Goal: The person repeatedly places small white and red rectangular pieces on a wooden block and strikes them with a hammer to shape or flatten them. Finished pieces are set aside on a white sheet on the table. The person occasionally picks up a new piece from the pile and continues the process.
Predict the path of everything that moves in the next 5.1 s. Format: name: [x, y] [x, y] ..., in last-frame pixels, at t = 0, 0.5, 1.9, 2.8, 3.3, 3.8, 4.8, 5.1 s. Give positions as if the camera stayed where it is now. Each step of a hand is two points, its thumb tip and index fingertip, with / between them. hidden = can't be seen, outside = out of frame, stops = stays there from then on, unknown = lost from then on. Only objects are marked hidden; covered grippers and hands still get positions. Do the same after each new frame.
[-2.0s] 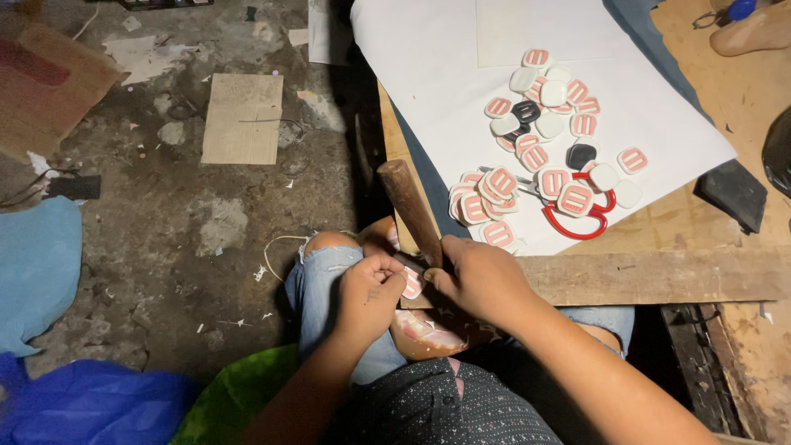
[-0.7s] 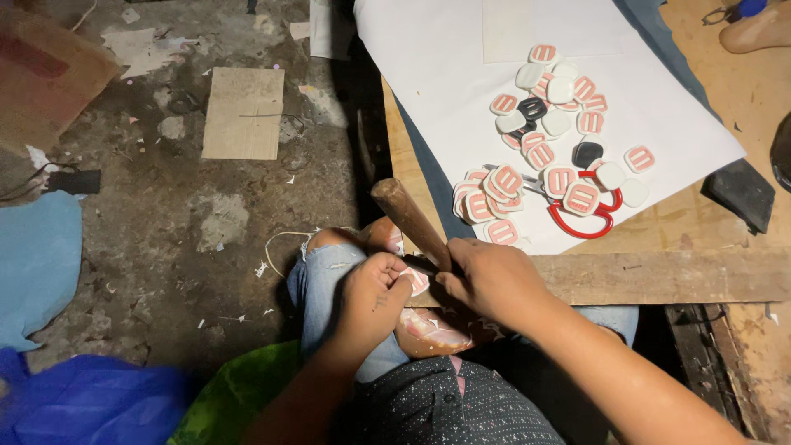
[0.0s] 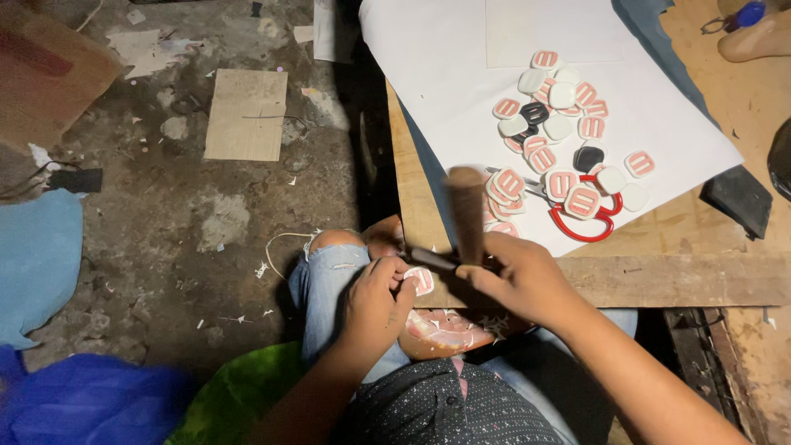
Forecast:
wooden-handled hammer: [467, 226] [583, 318] [538, 315] [556, 321] [557, 316] [561, 315] [579, 331] [571, 336]
white and red buckle piece: [419, 281] [475, 285] [495, 285] [497, 285] [501, 287] [504, 283] [496, 266] [497, 274]
left hand: [411, 281]/[405, 272] [460, 281]/[462, 270] [497, 291]/[477, 252] [500, 302]/[495, 279] [508, 314]/[494, 287] [498, 300]/[492, 292] [488, 273]/[489, 262] [489, 277]/[493, 271]
right hand: [465, 275]/[474, 263] [595, 317]/[572, 278] [518, 321]/[515, 277] [531, 327]/[543, 288] [542, 323]/[555, 284] [548, 326]/[556, 287] [587, 308]/[566, 296] [576, 307]/[563, 291]

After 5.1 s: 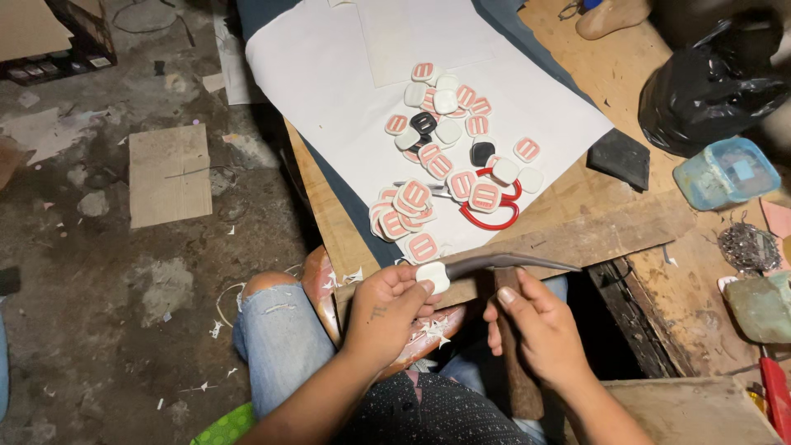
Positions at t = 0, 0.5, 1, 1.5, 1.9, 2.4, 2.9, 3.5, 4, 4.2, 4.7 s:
wooden-handled hammer: [512, 319] [507, 254] [508, 257] [492, 289] [499, 289] [502, 289] [415, 298] [348, 228] [355, 236] [351, 250] [351, 243]
white and red buckle piece: [433, 278] [435, 195] [467, 158] stops
white and red buckle piece: [414, 194] [413, 195] [413, 197] [394, 276] [377, 275] [351, 302] [361, 300] stops
left hand: [426, 283]/[431, 276] [432, 197]/[431, 184] [415, 200]/[408, 183] [396, 275]/[393, 265] [379, 278]/[383, 265] [350, 300]/[353, 290] [357, 297]/[357, 287] [358, 293]/[354, 285] stops
right hand: [508, 291]/[497, 278] [493, 266]/[512, 245] [493, 266]/[513, 247] [461, 297]/[461, 265] [453, 336]/[451, 317] [542, 337]/[530, 293] [427, 304]/[419, 280] [380, 280]/[386, 249] [379, 289]/[388, 261] [380, 294]/[390, 268] [380, 292]/[392, 268]

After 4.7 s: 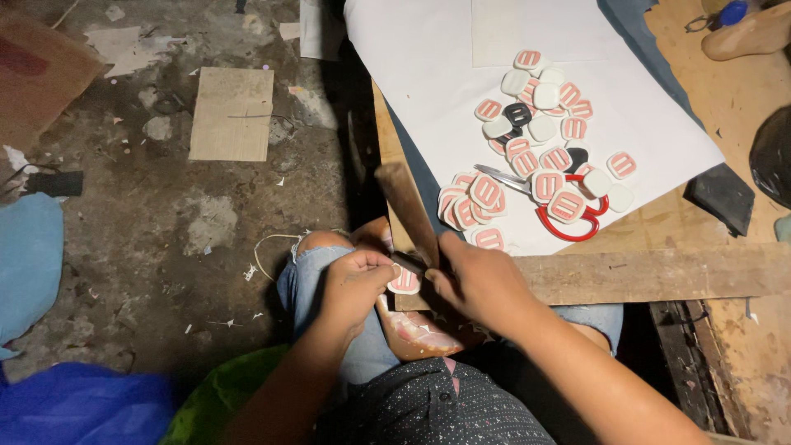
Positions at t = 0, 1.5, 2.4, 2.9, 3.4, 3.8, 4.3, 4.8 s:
wooden-handled hammer: [412, 220] [393, 204] [400, 232] [404, 235] [409, 234] [417, 235] [412, 236] [401, 234]
right hand: [430, 275]/[448, 255] [427, 260]/[437, 239] [435, 281]/[450, 264] [436, 285]/[451, 266] [436, 286]/[454, 269] [432, 290]/[454, 272] [430, 289]/[450, 270] [433, 287]/[449, 268]

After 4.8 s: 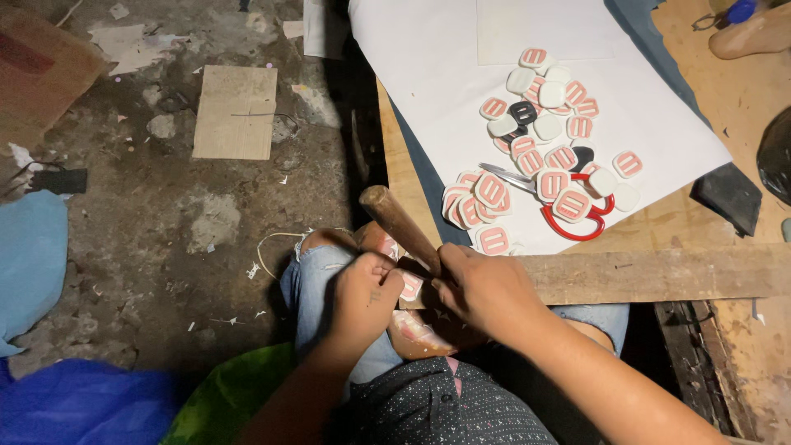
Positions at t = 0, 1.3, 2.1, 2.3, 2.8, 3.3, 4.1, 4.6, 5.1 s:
wooden-handled hammer: [405, 232] [404, 215] [413, 233] [416, 210] [405, 212] [406, 210] [407, 241] [411, 233] [416, 236]

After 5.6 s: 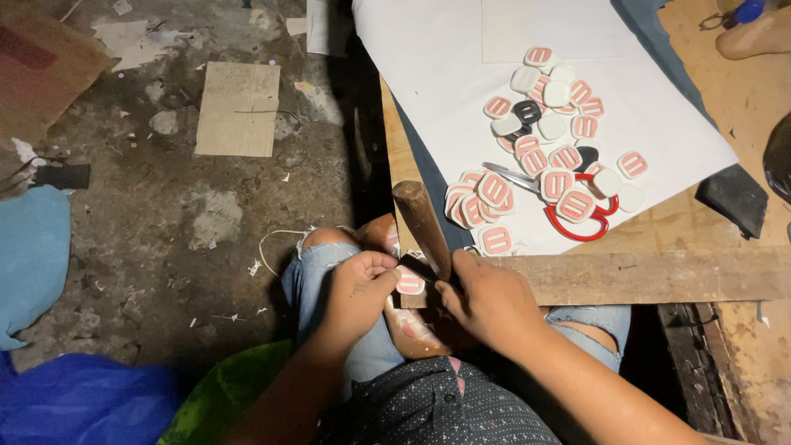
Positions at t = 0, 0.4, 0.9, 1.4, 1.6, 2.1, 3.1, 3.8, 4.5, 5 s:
wooden-handled hammer: [425, 232] [429, 232] [431, 233] [426, 226] [422, 216] [427, 216] [422, 231] [422, 233] [390, 226] [400, 225]
left hand: [399, 271]/[402, 264] [397, 270]/[398, 275] [397, 278]/[403, 277] [400, 273]/[404, 270] [401, 274]/[405, 270] [400, 274]/[405, 271] [403, 278]/[403, 271] [395, 279]/[396, 279] [404, 277]/[405, 273] [406, 283]/[406, 277]
right hand: [441, 289]/[462, 273] [440, 289]/[461, 274] [440, 291]/[461, 275] [442, 289]/[464, 271] [438, 280]/[458, 262] [437, 280]/[459, 265] [442, 286]/[460, 269] [443, 291]/[462, 274] [434, 271]/[447, 254] [434, 274]/[448, 258]

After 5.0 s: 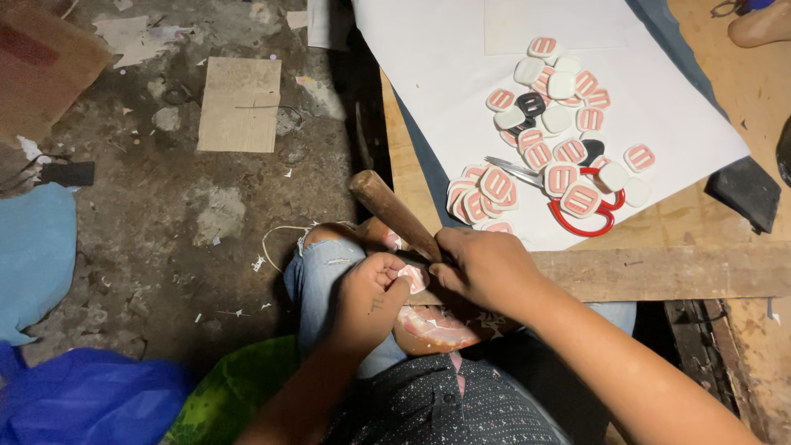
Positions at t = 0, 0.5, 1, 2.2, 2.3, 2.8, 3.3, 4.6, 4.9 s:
wooden-handled hammer: [402, 221] [405, 231] [582, 281] [525, 287] [538, 294] [539, 301] [532, 303] [528, 310] [525, 312]
white and red buckle piece: [413, 279] [415, 280] [438, 281] [490, 277] [490, 274] [488, 280] stops
left hand: [408, 279]/[408, 273] [405, 279]/[405, 276] [426, 282]/[423, 268] [480, 296]/[476, 291] [481, 296]/[476, 291] [488, 294]/[480, 278] [491, 299]/[480, 260] stops
right hand: [437, 270]/[451, 254] [440, 276]/[452, 259] [536, 291]/[537, 268] [525, 313]/[526, 266] [526, 312]/[529, 267] [523, 321]/[525, 299] [516, 319]/[512, 300] [522, 323]/[516, 312] [513, 326]/[507, 320]

